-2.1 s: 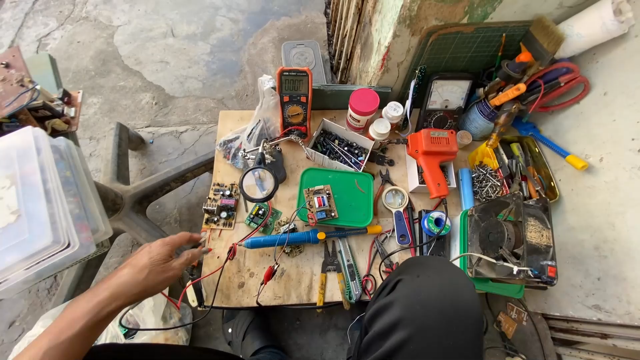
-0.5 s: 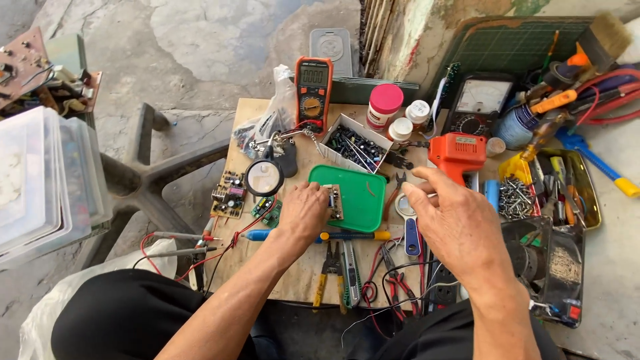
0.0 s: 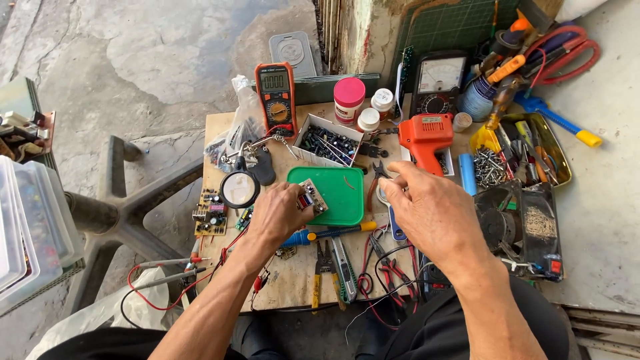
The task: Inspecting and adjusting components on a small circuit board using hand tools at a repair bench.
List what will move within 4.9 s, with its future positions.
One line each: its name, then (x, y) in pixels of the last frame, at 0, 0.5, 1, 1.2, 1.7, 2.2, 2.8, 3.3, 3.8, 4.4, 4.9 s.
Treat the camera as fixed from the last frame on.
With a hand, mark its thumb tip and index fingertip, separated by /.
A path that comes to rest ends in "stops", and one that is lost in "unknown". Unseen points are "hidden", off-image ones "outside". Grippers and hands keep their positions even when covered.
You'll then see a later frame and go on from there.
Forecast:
small circuit board with yellow transformer, blue relay and wires: (310, 198) (300, 227) (294, 254) (296, 254) (296, 256) (299, 258) stops
left hand: (312, 210)/(300, 197) (304, 244)/(288, 228) (299, 265)/(286, 258) (301, 264)/(288, 260) (303, 264)/(289, 260) (299, 263)/(295, 264) (302, 264)/(292, 264) (304, 265)/(292, 262) (306, 266)/(295, 264) (299, 264)/(299, 261) (295, 263)/(300, 264)
right hand: (383, 179)/(385, 170) (330, 241)/(326, 228) (319, 266)/(322, 247) (321, 267)/(325, 246) (318, 270)/(324, 240) (316, 271)/(322, 249) (320, 270)/(325, 248) (321, 270)/(324, 249) (321, 270)/(326, 249) (317, 271)/(321, 251) (318, 269)/(320, 251)

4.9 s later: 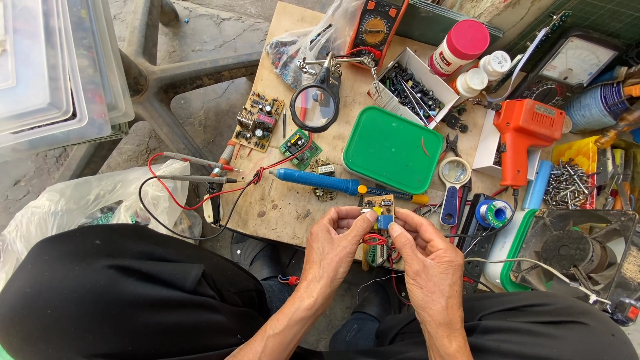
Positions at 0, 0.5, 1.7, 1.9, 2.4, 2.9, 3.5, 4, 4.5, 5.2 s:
small circuit board with yellow transformer, blue relay and wires: (378, 215) (377, 213) (378, 214) (378, 214) (377, 212) (381, 212) (375, 208) (384, 209) (385, 210) (394, 213)
left hand: (373, 213)/(366, 215) (380, 217)/(363, 211) (382, 223)/(362, 212) (380, 220)/(363, 212) (388, 224)/(370, 204) (368, 218)/(385, 204) (354, 212)/(371, 201) (354, 214)/(370, 203) (359, 219)/(372, 206) (372, 225)/(382, 214)
right hand: (392, 228)/(394, 209) (402, 227)/(399, 214) (402, 228)/(395, 218) (402, 228)/(394, 216) (392, 225)/(391, 212) (406, 219)/(401, 207) (392, 214)/(402, 197) (401, 215)/(412, 198) (403, 215)/(412, 198) (416, 208)/(404, 198)

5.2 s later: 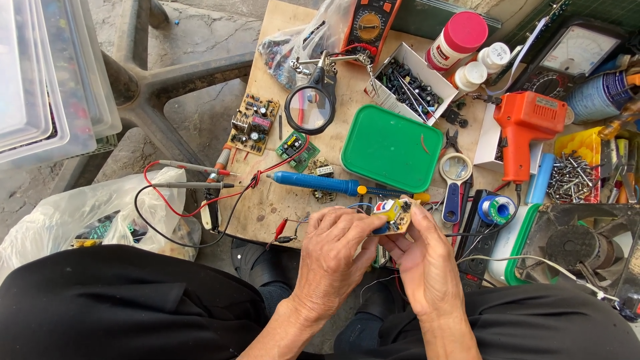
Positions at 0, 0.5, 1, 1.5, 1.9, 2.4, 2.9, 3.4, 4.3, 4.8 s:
small circuit board with yellow transformer, blue relay and wires: (394, 216) (399, 223) (399, 230) (392, 232) (390, 232) (390, 236) (385, 239) stops
left hand: (372, 229)/(382, 218) (381, 236)/(387, 210) (363, 254)/(362, 238) (358, 263)/(358, 258) (362, 256)/(363, 248) (364, 261)/(355, 236) (349, 247)/(357, 240) (337, 241)/(360, 246) (346, 254)/(346, 234) (363, 260)/(367, 246)
right hand: (416, 209)/(404, 199) (422, 218)/(411, 201) (421, 218)/(400, 205) (414, 220)/(390, 209) (411, 222)/(394, 210) (409, 224)/(388, 212) (401, 225)/(378, 215) (401, 224)/(377, 217) (397, 225)/(384, 213) (396, 226)/(388, 210)

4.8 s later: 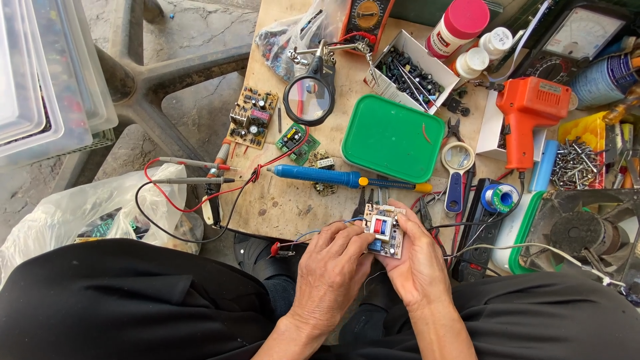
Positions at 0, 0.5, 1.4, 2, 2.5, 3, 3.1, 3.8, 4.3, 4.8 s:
small circuit board with yellow transformer, blue relay and wires: (383, 231) (374, 214) (365, 210) (364, 211) (365, 211) (369, 209) (369, 210) (369, 209) (364, 212) (362, 213)
left hand: (366, 250)/(370, 236) (351, 231)/(349, 211) (338, 225)/(345, 206) (338, 225)/(344, 211) (327, 223)/(343, 212) (327, 225)/(344, 214) (328, 225)/(345, 214) (329, 228)/(346, 214) (333, 220)/(344, 212) (333, 221)/(342, 212)
right hand: (399, 216)/(391, 200) (407, 208)/(390, 202) (387, 215)/(388, 200) (385, 216)/(386, 202) (386, 218)/(386, 203) (389, 218)/(389, 205) (389, 219)/(390, 205) (390, 219)/(390, 206) (385, 220)/(386, 208) (382, 220)/(384, 208)

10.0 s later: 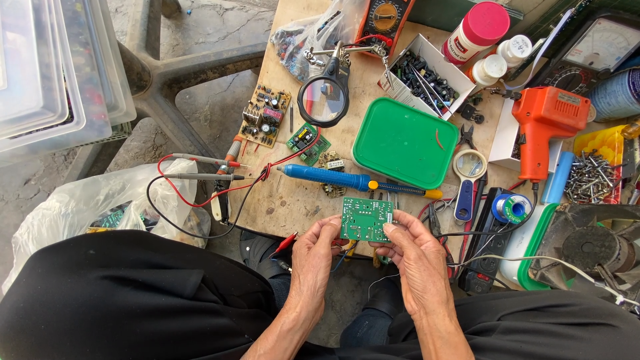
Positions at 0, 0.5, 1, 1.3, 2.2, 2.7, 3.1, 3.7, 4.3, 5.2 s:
left hand: (334, 221)/(349, 219) (364, 234)/(367, 221) (362, 233)/(370, 221) (353, 225)/(358, 216) (333, 221)/(346, 212) (332, 221)/(347, 213) (331, 222)/(346, 214) (345, 221)/(346, 218) (349, 224)/(347, 219) (341, 221)/(347, 219)

